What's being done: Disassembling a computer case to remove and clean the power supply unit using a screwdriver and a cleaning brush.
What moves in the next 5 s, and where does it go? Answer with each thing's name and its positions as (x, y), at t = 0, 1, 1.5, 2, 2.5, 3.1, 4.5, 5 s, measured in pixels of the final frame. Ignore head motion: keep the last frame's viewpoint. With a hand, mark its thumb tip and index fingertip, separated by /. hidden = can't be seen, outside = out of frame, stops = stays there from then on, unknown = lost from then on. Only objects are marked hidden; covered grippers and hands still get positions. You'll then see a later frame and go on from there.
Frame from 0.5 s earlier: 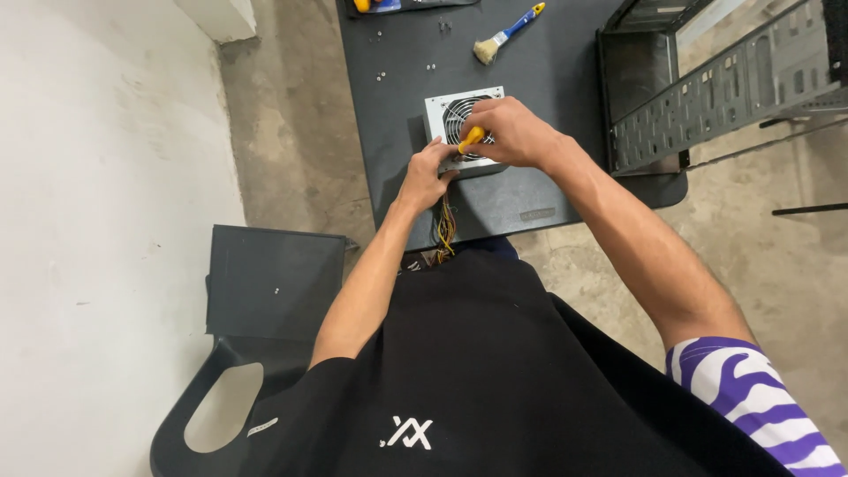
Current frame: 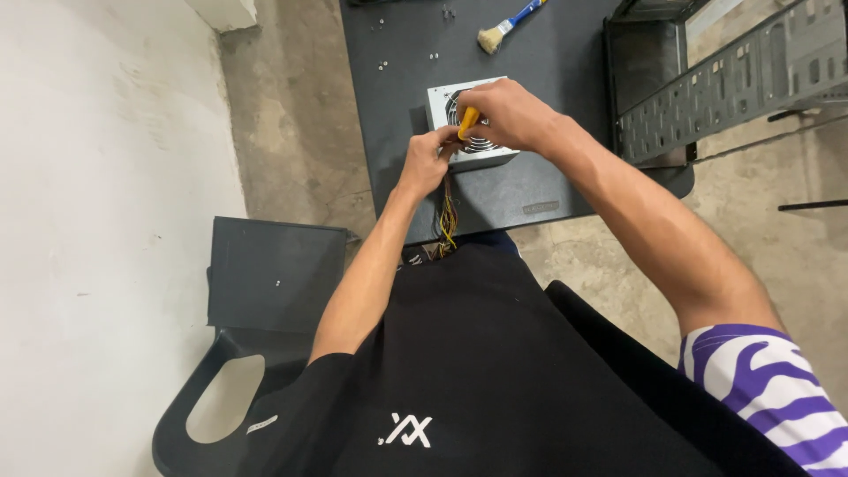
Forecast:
yellow-handled screwdriver: (468, 123) (460, 136) (458, 139) (466, 137) (465, 138) (456, 137) hidden (453, 151)
left hand: (460, 143)/(469, 131) (465, 147)/(469, 134) (464, 145)/(464, 142) (468, 150)/(463, 142) (467, 148)/(463, 143) (459, 149)/(465, 140) (460, 151)/(460, 147) (459, 153)/(458, 147)
right hand: (467, 135)/(468, 119) (463, 136)/(466, 135) (463, 134)/(457, 131) (463, 124)/(481, 124) (461, 134)/(475, 123) (458, 146)/(462, 132) (460, 130)/(465, 133) (448, 151)/(445, 134)

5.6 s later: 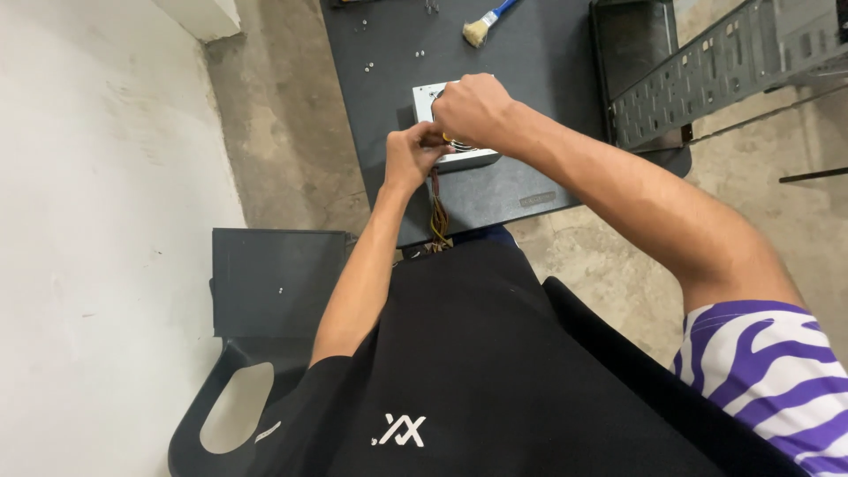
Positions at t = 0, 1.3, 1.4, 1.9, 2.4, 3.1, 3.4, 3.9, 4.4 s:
yellow-handled screwdriver: (447, 138) hidden hidden hidden (466, 104) (445, 87) (436, 39) (423, 52) (459, 25)
left hand: (450, 151)/(448, 134) (437, 154)/(440, 144) (437, 153)/(437, 148) (445, 156)/(445, 145) (449, 141)/(448, 123) (424, 95)/(420, 98) (410, 95)/(407, 93) (422, 163)/(419, 158) (421, 154)/(418, 147)
right hand: (444, 118)/(459, 124) (438, 136)/(427, 121) (436, 135)/(439, 121) (454, 142)/(445, 121) (462, 114)/(456, 88) (429, 100)/(436, 93) (429, 55)/(431, 50) (424, 60)/(424, 54) (442, 33)/(463, 33)

